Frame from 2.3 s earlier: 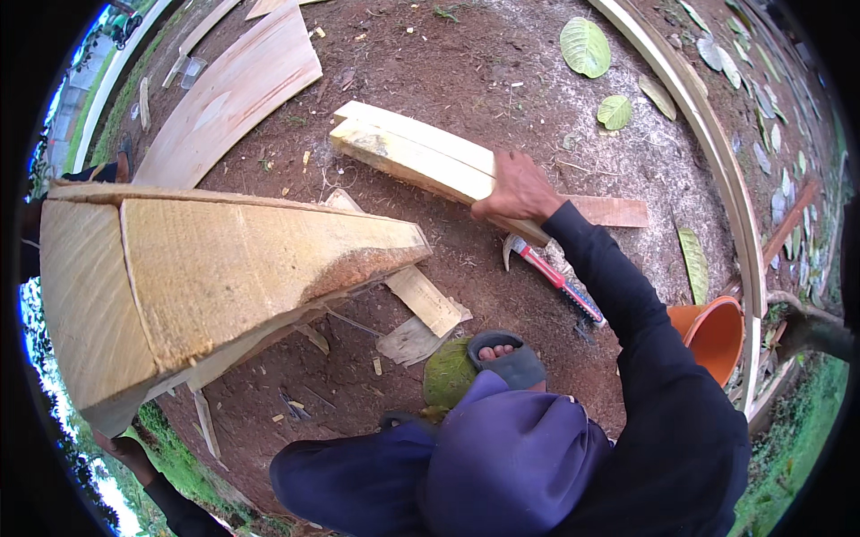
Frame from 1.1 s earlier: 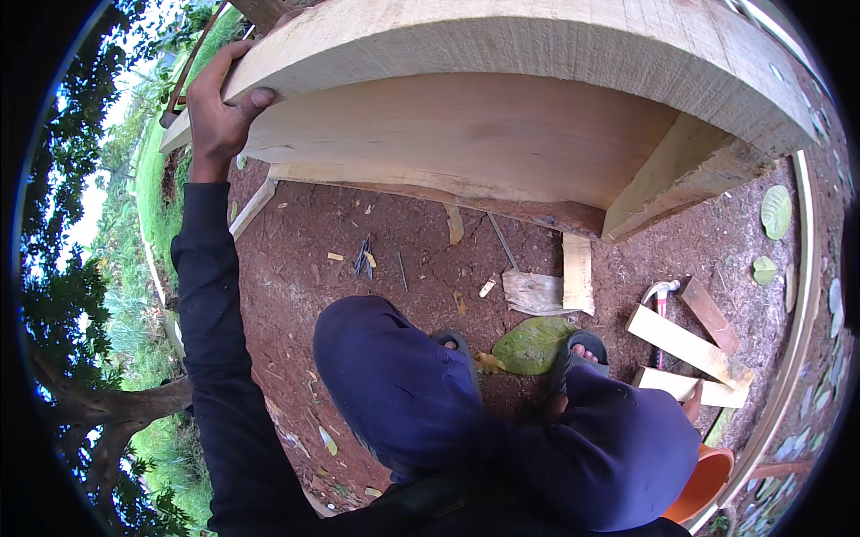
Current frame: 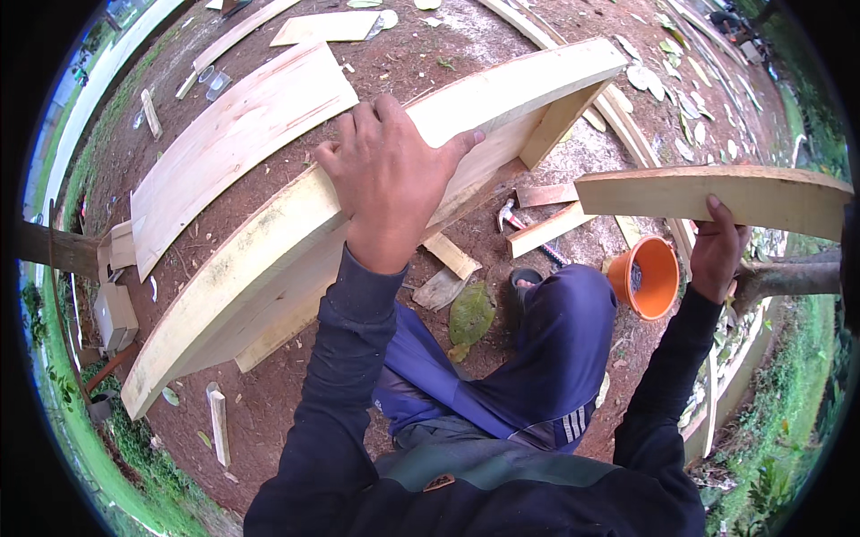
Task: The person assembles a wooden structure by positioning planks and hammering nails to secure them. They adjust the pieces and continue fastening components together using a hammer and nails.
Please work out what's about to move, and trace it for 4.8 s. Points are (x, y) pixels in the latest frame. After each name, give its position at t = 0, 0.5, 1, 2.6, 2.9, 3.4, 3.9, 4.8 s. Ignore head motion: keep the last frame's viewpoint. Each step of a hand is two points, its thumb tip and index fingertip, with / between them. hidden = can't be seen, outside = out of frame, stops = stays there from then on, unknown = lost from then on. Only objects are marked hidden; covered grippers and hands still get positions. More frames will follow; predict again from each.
pale wooden block: (719, 197) (507, 201) (443, 183) (414, 160) (412, 150) (412, 147) (406, 150) (413, 161)
left hand: (470, 138)/(385, 119) (445, 156)/(356, 137) (413, 154)/(334, 137) (402, 153)/(354, 100) (408, 167)/(353, 87) (415, 161)/(345, 87) (403, 149)/(346, 96) (379, 132)/(337, 92)
right hand: (715, 197)/(719, 178) (475, 234)/(484, 218) (435, 213)/(446, 191) (392, 171)/(403, 144) (394, 162)/(412, 135) (389, 157)/(419, 136) (378, 150)/(409, 132) (398, 181)/(429, 155)

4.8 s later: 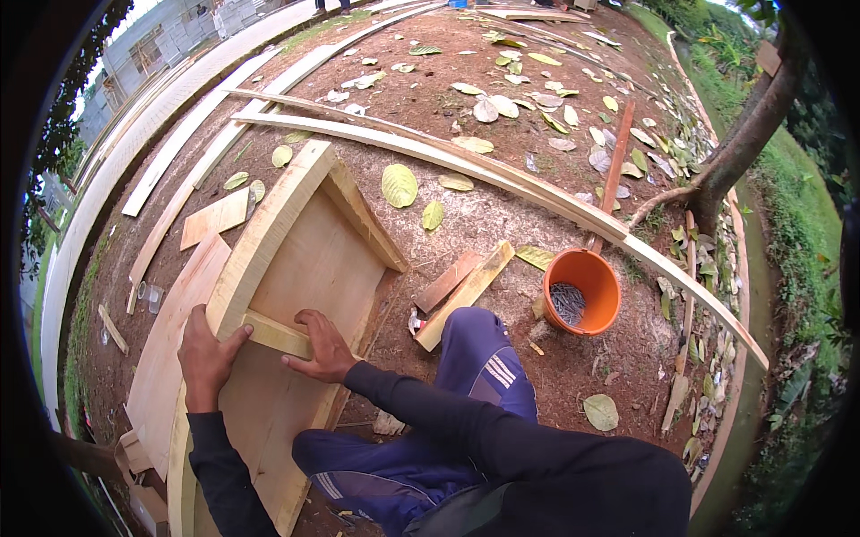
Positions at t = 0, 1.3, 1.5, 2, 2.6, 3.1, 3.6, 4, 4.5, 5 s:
pale wooden block: (285, 337) (313, 359) stops
red-handled claw hammer: (418, 324) (418, 324) (418, 324) (430, 309) (412, 358) (398, 370) (402, 385) (398, 378) (376, 368) (366, 359)
left hand: (244, 331)/(206, 311) (227, 302)/(203, 289) (229, 310)/(200, 294) (239, 317)/(196, 298) (250, 321)/(202, 292) (262, 322)/(223, 310) (272, 335)/(229, 317) (268, 334)/(230, 319) (287, 330)/(243, 312) (271, 330)/(237, 316)
right hand: (286, 355)/(300, 323) (494, 332)/(492, 319) (488, 333)/(488, 327) (449, 288)/(455, 279) (460, 370)/(467, 363) (434, 344)/(436, 324) (419, 351)/(411, 327) (414, 348)/(415, 324) (401, 340)/(405, 316) (391, 332)/(395, 309)

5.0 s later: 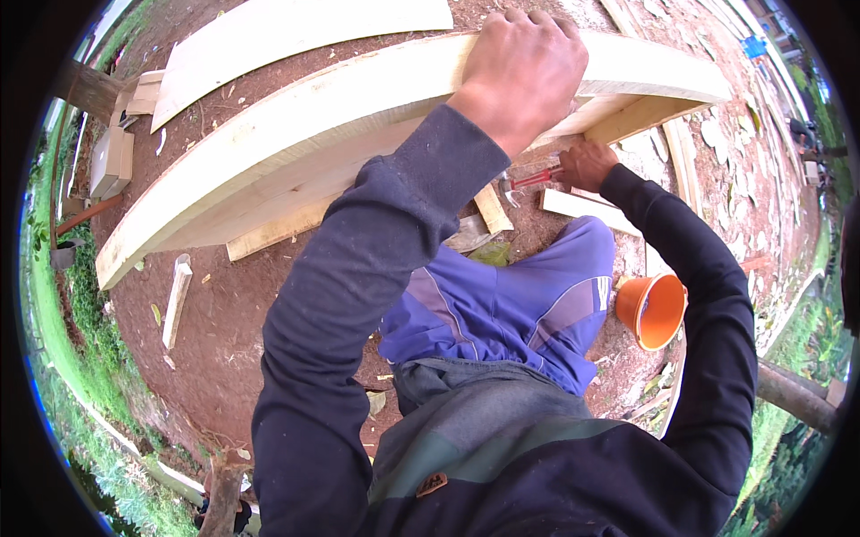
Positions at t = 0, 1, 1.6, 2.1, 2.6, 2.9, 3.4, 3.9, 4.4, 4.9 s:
red-handled claw hammer: (532, 179) (529, 191) (525, 195) (552, 217) (532, 171) (522, 152) (515, 144) (535, 159) (527, 199) (517, 212)
left hand: (564, 77)/(546, 29) (561, 77)/(545, 25) (567, 89)/(545, 31) (531, 94)/(529, 24) (537, 96)/(517, 25) (532, 95)/(519, 27) (524, 95)/(514, 33) (546, 98)/(522, 32) (572, 96)/(527, 41) (566, 89)/(528, 24)
right hand: (556, 180)/(574, 169) (555, 188)/(572, 174) (549, 186)/(566, 176) (574, 248)/(592, 239) (534, 174)/(543, 181) (529, 170)/(535, 176) (525, 162)/(530, 171) (536, 178)/(538, 183) (547, 202)/(563, 194) (533, 221)/(546, 214)

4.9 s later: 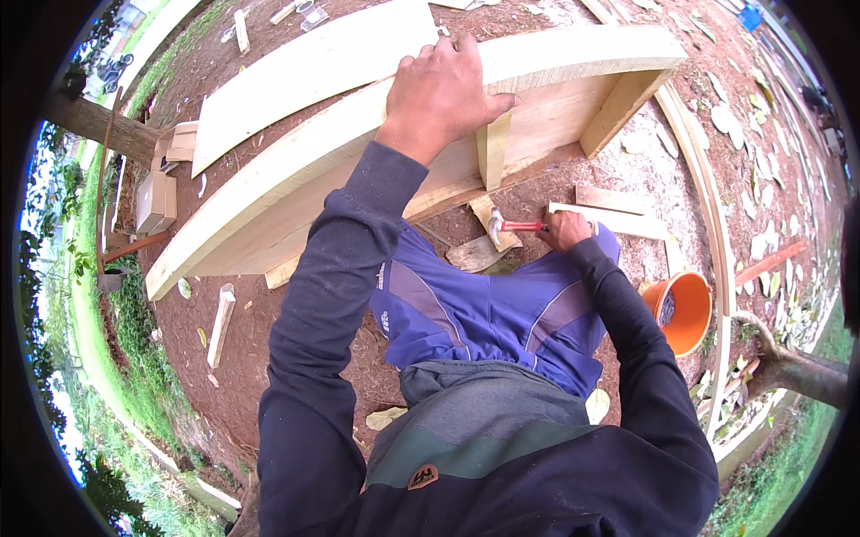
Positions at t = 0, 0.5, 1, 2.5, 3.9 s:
wooden block with a brown edge: (610, 222) (611, 219) (605, 219) (260, 250) (266, 244)
red-handled claw hammer: (524, 227) (515, 253) (515, 253) hidden hidden
left hand: (505, 101)/(458, 53) (359, 164)/(319, 120) (299, 166)/(298, 134) (244, 146)/(257, 122) (229, 162)/(234, 134)
right hand: (537, 233)/(551, 225) (565, 214)/(567, 199) (554, 212)/(553, 194) (270, 220)/(261, 170) (253, 196)/(263, 169)

